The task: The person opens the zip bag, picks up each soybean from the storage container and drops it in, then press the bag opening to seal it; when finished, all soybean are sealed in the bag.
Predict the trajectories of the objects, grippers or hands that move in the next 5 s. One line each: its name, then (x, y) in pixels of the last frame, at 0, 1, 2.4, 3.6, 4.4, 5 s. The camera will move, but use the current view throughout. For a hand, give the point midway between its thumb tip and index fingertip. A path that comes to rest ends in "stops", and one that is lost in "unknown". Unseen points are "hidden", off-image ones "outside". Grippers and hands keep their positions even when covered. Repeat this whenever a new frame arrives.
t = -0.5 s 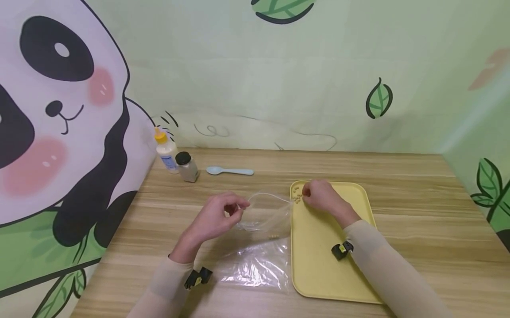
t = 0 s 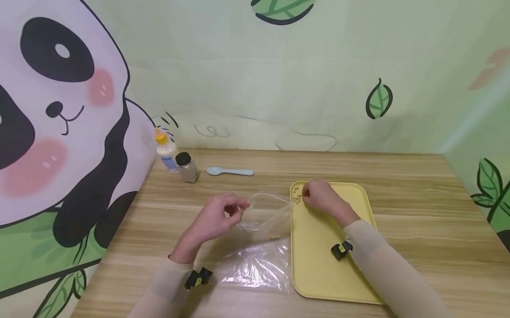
small yellow soybean: hidden (303, 195) (302, 188) (281, 197) (272, 199) (266, 203)
right hand: (298, 195) (299, 193) (297, 187) (277, 194) (269, 199) (264, 201)

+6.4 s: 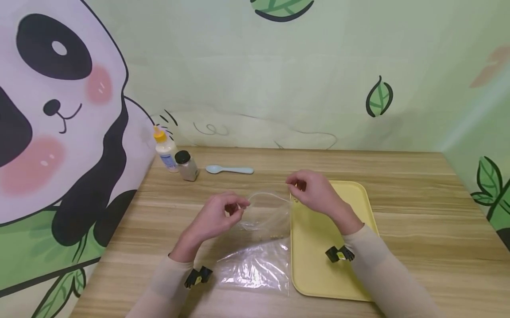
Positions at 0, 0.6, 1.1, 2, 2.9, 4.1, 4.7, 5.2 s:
right hand: (282, 184) (288, 184) (292, 186) (295, 191) (295, 192) (298, 190) (296, 187) (291, 187)

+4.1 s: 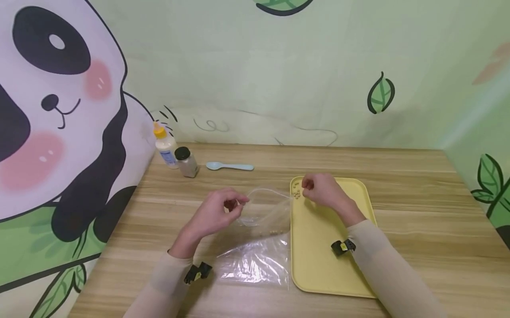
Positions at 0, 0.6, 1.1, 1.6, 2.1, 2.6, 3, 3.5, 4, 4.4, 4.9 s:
small yellow soybean: (303, 189) (300, 184) (296, 183) (290, 185) (282, 189) (274, 193) (269, 196) (261, 202) (262, 202) (265, 217) (269, 236)
right hand: (298, 187) (296, 184) (291, 184) (286, 184) (279, 188) (271, 192) (267, 195) (260, 201) (261, 200) (263, 195) (272, 187)

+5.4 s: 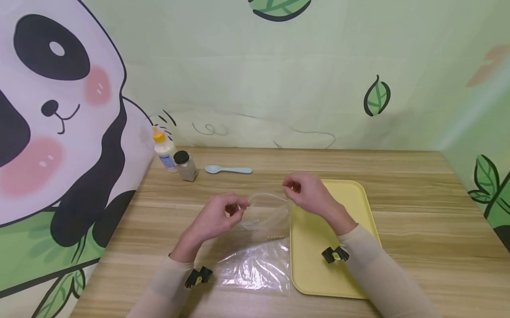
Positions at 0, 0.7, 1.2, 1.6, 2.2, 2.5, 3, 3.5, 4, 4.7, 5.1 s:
right hand: (279, 186) (286, 187) (289, 191) (290, 195) (290, 196) (290, 197) (290, 199) (292, 200) (292, 200) (292, 195) (291, 191)

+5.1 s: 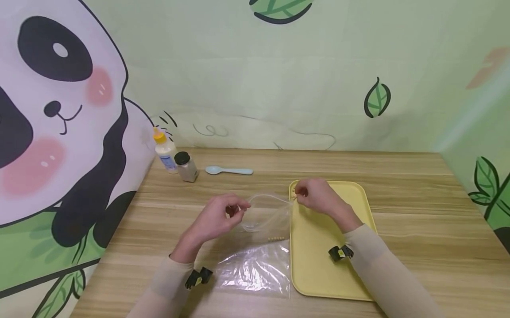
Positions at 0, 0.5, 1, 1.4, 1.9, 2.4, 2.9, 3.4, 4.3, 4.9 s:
small yellow soybean: (296, 194) (294, 189) (288, 188) (282, 191) (271, 196) (264, 204) (262, 206) (264, 218) (267, 241) (267, 241)
right hand: (292, 192) (290, 189) (284, 188) (278, 190) (269, 195) (262, 202) (261, 204) (264, 200) (282, 187) (288, 189)

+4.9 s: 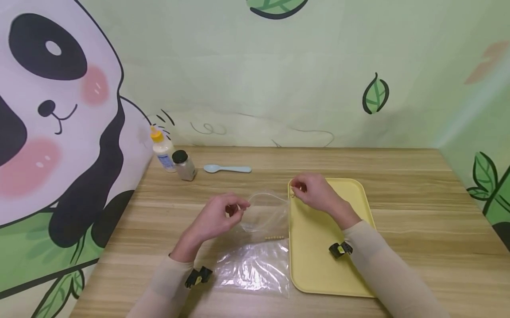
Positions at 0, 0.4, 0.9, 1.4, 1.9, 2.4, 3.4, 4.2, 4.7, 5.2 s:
small yellow soybean: hidden hidden hidden hidden hidden hidden (293, 184) (280, 188) (271, 193) (264, 202)
right hand: (287, 187) (290, 188) (292, 192) (291, 194) (293, 193) (293, 194) (289, 185) (277, 188) (269, 193) (263, 200)

